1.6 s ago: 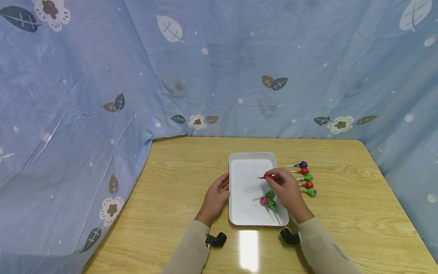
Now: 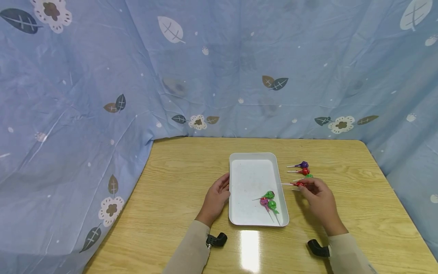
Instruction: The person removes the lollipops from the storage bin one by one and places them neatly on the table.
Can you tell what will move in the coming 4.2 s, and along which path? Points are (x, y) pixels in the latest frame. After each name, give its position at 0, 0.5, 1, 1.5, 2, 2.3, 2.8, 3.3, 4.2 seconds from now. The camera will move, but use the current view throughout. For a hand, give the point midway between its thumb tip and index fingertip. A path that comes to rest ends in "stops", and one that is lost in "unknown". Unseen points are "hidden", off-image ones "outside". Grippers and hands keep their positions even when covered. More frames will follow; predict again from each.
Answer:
red lollipop: (297, 184) (306, 185) (312, 194) (312, 198) stops
right hand: (302, 185) (312, 186) (318, 194) (318, 198) (318, 199) (318, 198) (320, 196) (321, 192) (292, 193)

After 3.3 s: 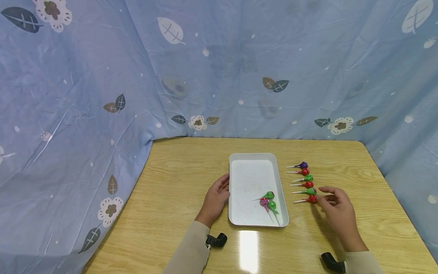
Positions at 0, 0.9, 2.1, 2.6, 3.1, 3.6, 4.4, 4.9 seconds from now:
green lollipop: (268, 196) (268, 196) (268, 196) (268, 196) (266, 197) (265, 193) (256, 193) (257, 192)
right hand: (321, 193) (292, 193) (272, 192) (265, 194) (261, 197) (263, 194) (258, 195) (259, 195)

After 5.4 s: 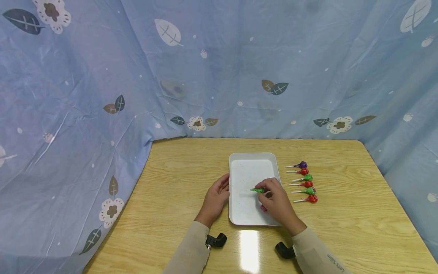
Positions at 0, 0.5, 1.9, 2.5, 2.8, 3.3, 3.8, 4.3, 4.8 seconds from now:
green lollipop: (258, 190) (259, 189) (287, 188) (300, 191) (305, 194) (310, 199) (315, 204) stops
right hand: (259, 193) (260, 191) (288, 189) (302, 192) (308, 195) (313, 199) (320, 204) stops

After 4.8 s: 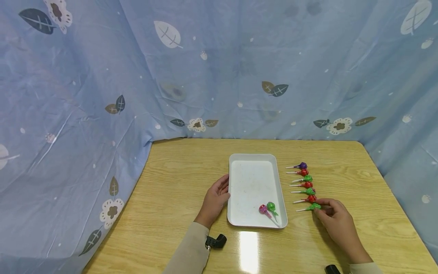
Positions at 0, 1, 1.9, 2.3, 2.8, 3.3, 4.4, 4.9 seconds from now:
pink lollipop: (264, 210) (264, 210) (264, 210) (264, 210) (264, 210) (258, 209) (258, 201) (259, 200)
right hand: (318, 206) (315, 196) (281, 203) (268, 205) (260, 209) (255, 209) (256, 203) (258, 201)

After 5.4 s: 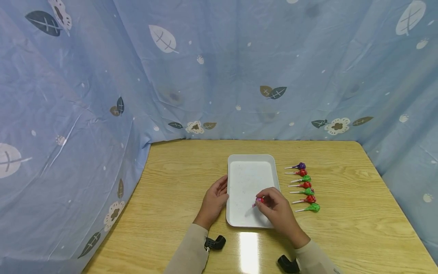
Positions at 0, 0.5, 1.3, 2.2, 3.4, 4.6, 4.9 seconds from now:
pink lollipop: (259, 201) (259, 199) (268, 198) (279, 201) (304, 204) (317, 216) (317, 216)
right hand: (258, 201) (260, 201) (270, 199) (281, 202) (309, 205) (322, 216) (321, 215)

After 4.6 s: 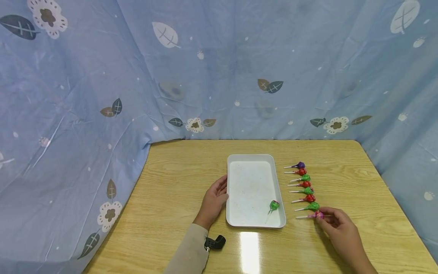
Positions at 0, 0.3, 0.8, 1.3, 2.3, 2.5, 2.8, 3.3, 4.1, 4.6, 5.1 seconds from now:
right hand: (321, 215) (320, 214) (320, 213) (321, 213) (326, 208) (324, 205) (319, 202) (307, 202) (287, 204) (274, 204) (264, 201)

